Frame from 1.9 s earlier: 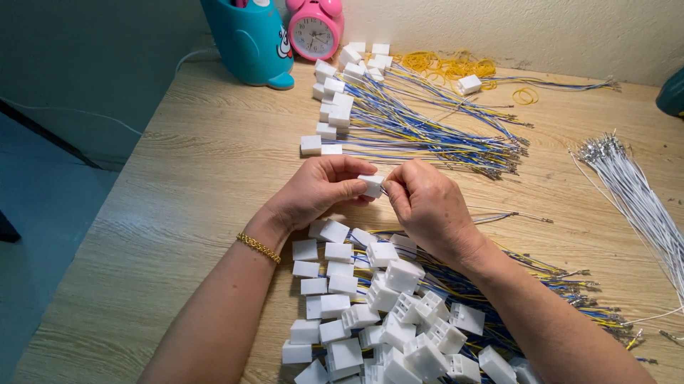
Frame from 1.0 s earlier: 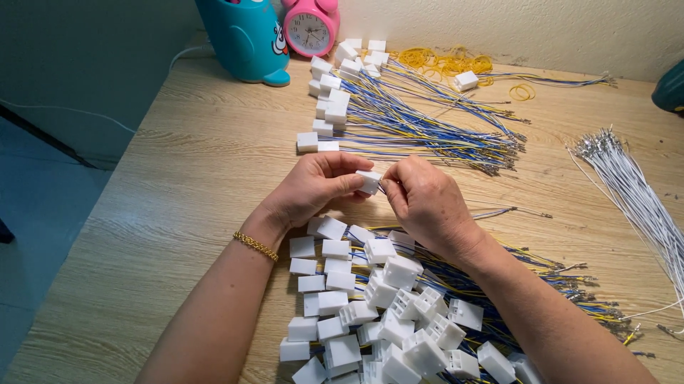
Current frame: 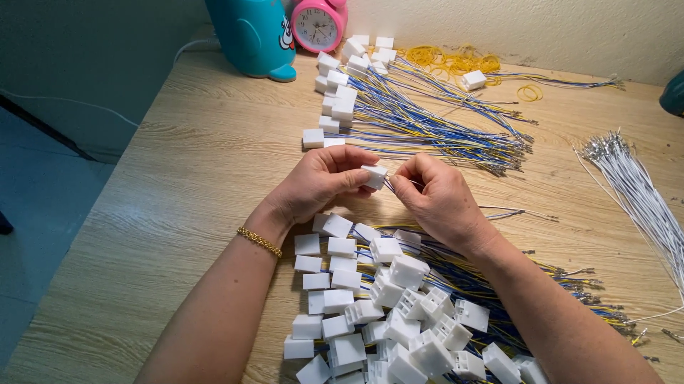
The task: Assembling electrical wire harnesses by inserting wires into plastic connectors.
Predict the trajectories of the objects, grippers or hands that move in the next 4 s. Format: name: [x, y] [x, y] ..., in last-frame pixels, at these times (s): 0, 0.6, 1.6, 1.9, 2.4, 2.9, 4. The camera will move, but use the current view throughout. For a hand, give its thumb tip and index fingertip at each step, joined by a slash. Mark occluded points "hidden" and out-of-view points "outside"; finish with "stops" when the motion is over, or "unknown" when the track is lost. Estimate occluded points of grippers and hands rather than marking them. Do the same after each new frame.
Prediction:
white connector with wires: [374, 176] [375, 183] [340, 139] [334, 137] stops
white connector with wires: [407, 239] [407, 239] [407, 239] [407, 239] [407, 239] [411, 238] [377, 167]
left hand: [368, 176]/[378, 160] [371, 185]/[381, 169] [336, 143]/[340, 128] [331, 142]/[336, 126] [356, 148]/[366, 124] [383, 191]/[398, 179] [372, 183]/[383, 142]
right hand: [391, 179]/[397, 184] [391, 185]/[392, 188] [424, 154]/[422, 153] [400, 201]/[393, 198] [422, 249]/[430, 242] [429, 249]/[420, 234] [436, 217]/[429, 217]

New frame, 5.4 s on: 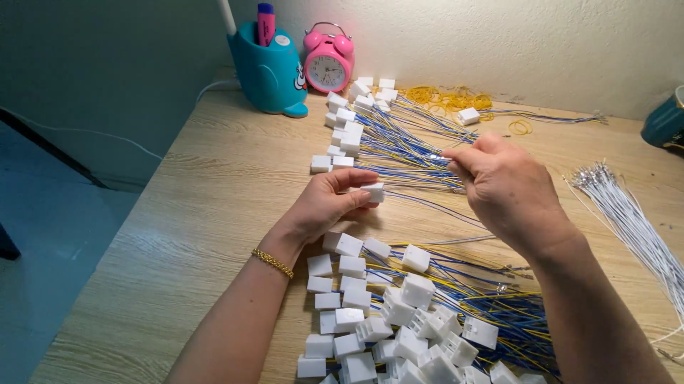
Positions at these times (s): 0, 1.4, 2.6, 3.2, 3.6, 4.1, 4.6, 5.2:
white connector with wires: [372, 192] [372, 190] [376, 199] [378, 202] [378, 202] [377, 202] [379, 201] [339, 149]
single white wire: [444, 159] [408, 190] [396, 196] [395, 200] [394, 199] [392, 199] [393, 196] hidden
left hand: [371, 196]/[378, 178] [370, 195]/[376, 177] [373, 202]/[384, 186] [377, 205]/[386, 189] [376, 202]/[385, 188] [376, 202]/[386, 188] [377, 202]/[385, 189] [340, 155]/[338, 136]
right hand: [450, 165]/[442, 157] [412, 187]/[412, 193] [404, 193]/[397, 194] [398, 197]/[397, 201] [398, 197]/[398, 204] [392, 195]/[394, 201] [395, 194]/[395, 199] [451, 171]/[451, 167]

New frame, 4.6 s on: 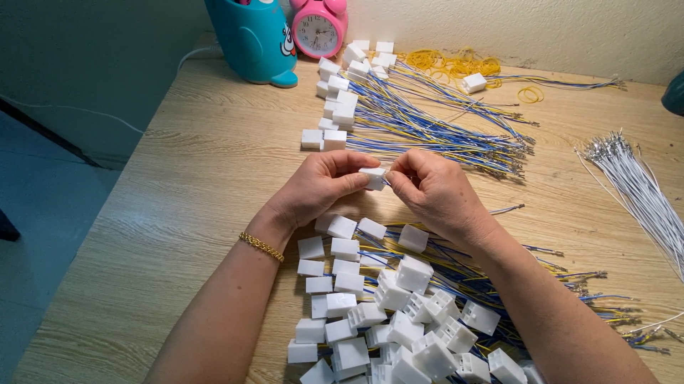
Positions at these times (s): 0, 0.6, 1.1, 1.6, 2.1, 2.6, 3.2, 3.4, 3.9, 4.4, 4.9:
white connector with wires: [373, 178] [330, 121] [315, 127] stops
white connector with wires: [324, 223] [324, 223] [324, 223] [352, 175] [345, 155] [359, 176] [365, 186] [365, 183] stops
single white wire: hidden hidden hidden hidden hidden hidden [591, 171] [581, 173] [508, 176] [431, 175] [400, 176]
left hand: [371, 179]/[380, 165] [330, 129]/[328, 107] [307, 122]/[306, 107] [350, 148]/[369, 134] [353, 166]/[364, 138] [351, 173]/[367, 159] [360, 197]/[372, 176] [361, 194]/[373, 173] [362, 189]/[375, 169] [362, 185]/[374, 171] [359, 189]/[371, 167]
right hand: [390, 170]/[390, 176] [452, 143]/[452, 140] [382, 210]/[387, 208] [443, 164]/[443, 172] [436, 164]/[452, 160] [537, 219]/[537, 234] [580, 175]/[594, 178] [590, 178]/[592, 187] [512, 179]/[507, 183] [435, 180]/[437, 183] [404, 174]/[407, 178]

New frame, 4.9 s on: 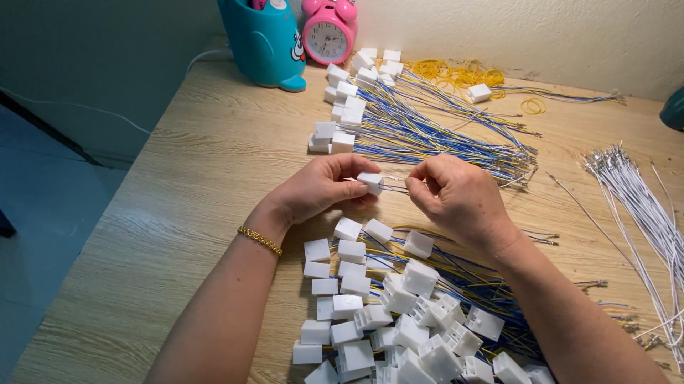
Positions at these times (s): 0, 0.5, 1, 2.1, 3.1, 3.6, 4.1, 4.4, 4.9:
single white wire: [407, 181] [401, 187] [393, 187] [392, 185] [392, 184] [392, 182] [394, 179] [393, 181] [391, 184]
right hand: [411, 180]/[414, 184] [405, 183]/[411, 191] [394, 182]/[396, 191] [394, 183]/[396, 188] [392, 181]/[392, 186] [396, 178]/[396, 188] [400, 177]/[399, 185] [397, 179]/[399, 188] [394, 182]/[396, 190]

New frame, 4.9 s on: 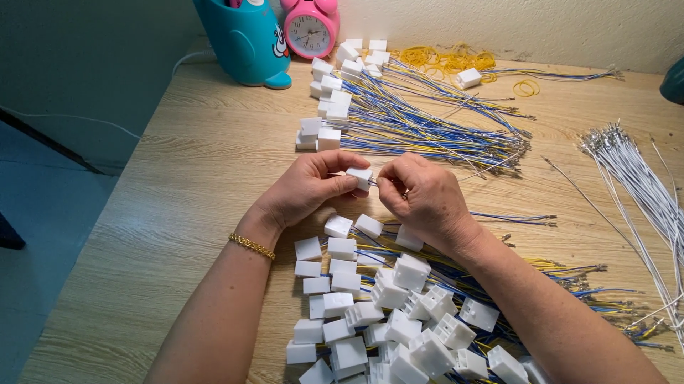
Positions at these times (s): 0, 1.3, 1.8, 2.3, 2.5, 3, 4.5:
single white wire: [378, 178] [378, 176] [378, 178] [389, 164] [381, 168] [375, 173] hidden
left hand: [358, 184]/[369, 166] [358, 178]/[368, 163] [359, 179]/[370, 165] [351, 168]/[363, 155] [360, 171]/[369, 164] [364, 173]/[368, 172] [375, 178]/[370, 182]
right hand: [381, 176]/[384, 184] [382, 177]/[379, 181] [381, 178]/[380, 182] [395, 166]/[393, 169] [388, 171]/[384, 174] [381, 173]/[376, 174] [381, 181]/[388, 187]

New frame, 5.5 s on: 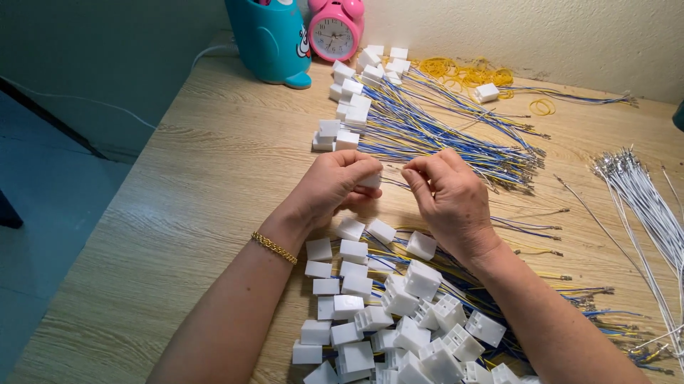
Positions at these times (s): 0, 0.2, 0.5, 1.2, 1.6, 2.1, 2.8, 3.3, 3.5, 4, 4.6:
white connector with wires: [370, 180] [376, 172] [377, 173] [376, 175] [382, 180] [386, 187] stops
single white wire: [403, 169] [412, 168] [408, 175] [406, 181] [403, 184] stops
left hand: [381, 166]/[379, 168] [368, 168]/[381, 158] [372, 170]/[384, 156] [371, 173]/[384, 159] [375, 180]/[391, 165] [379, 187]/[394, 173] stops
right hand: [408, 169]/[407, 171] [414, 168]/[414, 173] [411, 174]/[414, 181] [412, 179]/[416, 188] [407, 180]/[407, 188] stops

